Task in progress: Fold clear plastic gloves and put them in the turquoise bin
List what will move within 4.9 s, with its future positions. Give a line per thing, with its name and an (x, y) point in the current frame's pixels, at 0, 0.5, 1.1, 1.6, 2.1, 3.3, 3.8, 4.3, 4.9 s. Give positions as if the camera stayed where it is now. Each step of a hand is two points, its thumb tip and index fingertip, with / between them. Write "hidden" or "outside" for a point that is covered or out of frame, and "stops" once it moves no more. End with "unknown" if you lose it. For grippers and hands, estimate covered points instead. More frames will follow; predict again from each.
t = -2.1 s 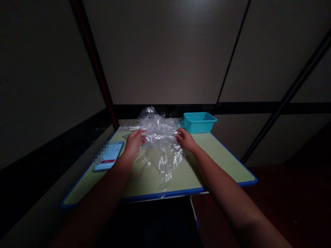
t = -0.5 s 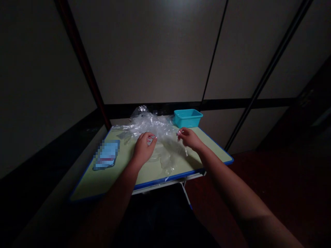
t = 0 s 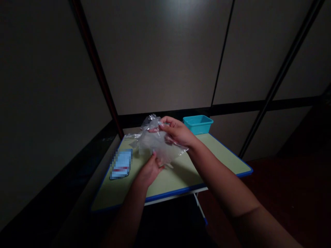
clear plastic glove: (164, 145) (170, 153) (195, 160) (181, 169) (176, 163) (172, 157) (172, 161) (178, 163) (184, 154)
left hand: (156, 149)/(163, 150) (156, 164)/(158, 156) (185, 172)/(181, 174) (166, 171)/(163, 175) (155, 158)/(153, 160) unknown
right hand: (157, 124)/(163, 127) (179, 131)/(183, 132) (204, 140)/(206, 144) (196, 152)/(197, 155) (190, 141)/(188, 142) (179, 169)/(170, 167) (191, 146)/(185, 138) (197, 156)/(192, 148) (189, 145)/(191, 130)

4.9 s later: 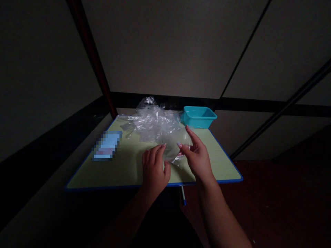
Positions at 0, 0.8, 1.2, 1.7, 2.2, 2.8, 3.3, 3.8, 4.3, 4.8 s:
clear plastic glove: (171, 151) (169, 150) (167, 155) (164, 155) (159, 153) (162, 155) (160, 160) (165, 161) (162, 158) (164, 161)
left hand: (165, 161)/(167, 146) (153, 157)/(159, 146) (143, 167)/(156, 161) (136, 172)/(153, 164) (155, 170)/(155, 150) (132, 168)/(146, 155) (127, 165)/(136, 153) (161, 170)/(164, 158) (157, 168)/(160, 154) (155, 169)/(156, 153)
right hand: (178, 143)/(186, 125) (181, 145)/(188, 125) (181, 154)/(186, 140) (179, 152)/(184, 139) (162, 147)/(170, 130) (175, 151)/(182, 135) (176, 157)/(181, 144) unknown

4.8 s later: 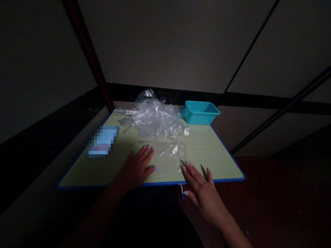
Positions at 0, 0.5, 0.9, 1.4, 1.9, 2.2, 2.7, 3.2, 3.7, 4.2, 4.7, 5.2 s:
clear plastic glove: (163, 158) (165, 156) (168, 158) (170, 155) (168, 158) (167, 157) (164, 157) (164, 158) (166, 162) (167, 163) (161, 161) (156, 162)
left hand: (154, 166)/(155, 150) (179, 161)/(185, 150) (177, 145)/(178, 137) (183, 149)/(180, 143) (171, 148)/(169, 146) (178, 143)/(172, 142) (164, 139)/(158, 140) (168, 133)/(166, 131) (183, 160)/(187, 147) (163, 167)/(164, 146) (164, 176)/(162, 151) (146, 174)/(144, 149)
right hand: (189, 187)/(183, 166) (173, 192)/(177, 165) (179, 195)/(178, 168) (178, 196)/(178, 167) (179, 194)/(178, 167) stops

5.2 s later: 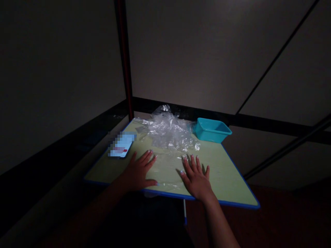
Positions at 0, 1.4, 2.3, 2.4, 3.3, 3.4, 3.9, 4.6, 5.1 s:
left hand: (157, 182)/(157, 158) (167, 166)/(168, 162) (156, 157)/(155, 149) (163, 160)/(161, 150) (164, 163)/(163, 150) (163, 162)/(161, 150) (161, 161)/(157, 148) (172, 169)/(169, 155) (167, 178)/(165, 162)

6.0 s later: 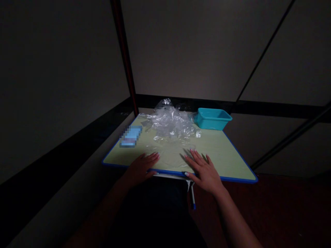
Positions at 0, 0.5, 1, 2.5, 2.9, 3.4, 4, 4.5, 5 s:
left hand: (155, 171)/(160, 158) (153, 171)/(161, 165) (161, 164)/(164, 164) (165, 164)/(169, 156) (164, 160)/(168, 152) (163, 156)/(166, 145) (155, 152)/(158, 141) (154, 149)/(154, 140) (166, 135)/(165, 133)
right hand: (187, 172)/(184, 156) (193, 175)/(186, 162) (192, 177)/(188, 170) (172, 181)/(167, 166) (175, 180)/(169, 164) (173, 179)/(170, 159) (157, 163)/(160, 148) (191, 139)/(184, 130) (187, 139)/(188, 139)

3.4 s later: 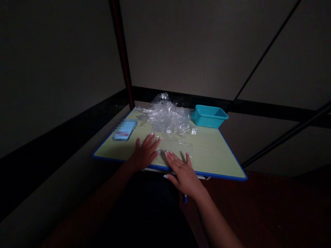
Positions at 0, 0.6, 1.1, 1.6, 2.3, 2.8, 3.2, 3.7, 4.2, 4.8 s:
clear plastic glove: (167, 152) (162, 149) (160, 149) (166, 150) (170, 153) (172, 152) (171, 154) stops
left hand: (156, 152)/(160, 141) (149, 147)/(152, 137) (148, 144)/(149, 135) (161, 130)/(161, 128) (166, 130)/(166, 132) (169, 133)/(168, 134) (166, 140)/(164, 142) (166, 139)/(165, 141) (164, 143)/(163, 144) (169, 145)/(173, 137)
right hand: (166, 175)/(163, 155) (150, 158)/(154, 144) (186, 136)/(179, 126) (182, 136)/(183, 136) (183, 145)/(186, 142) (184, 144)/(185, 142) (180, 138)/(184, 141) (182, 143)/(182, 141) (184, 144)/(181, 143) (180, 138)/(181, 141)

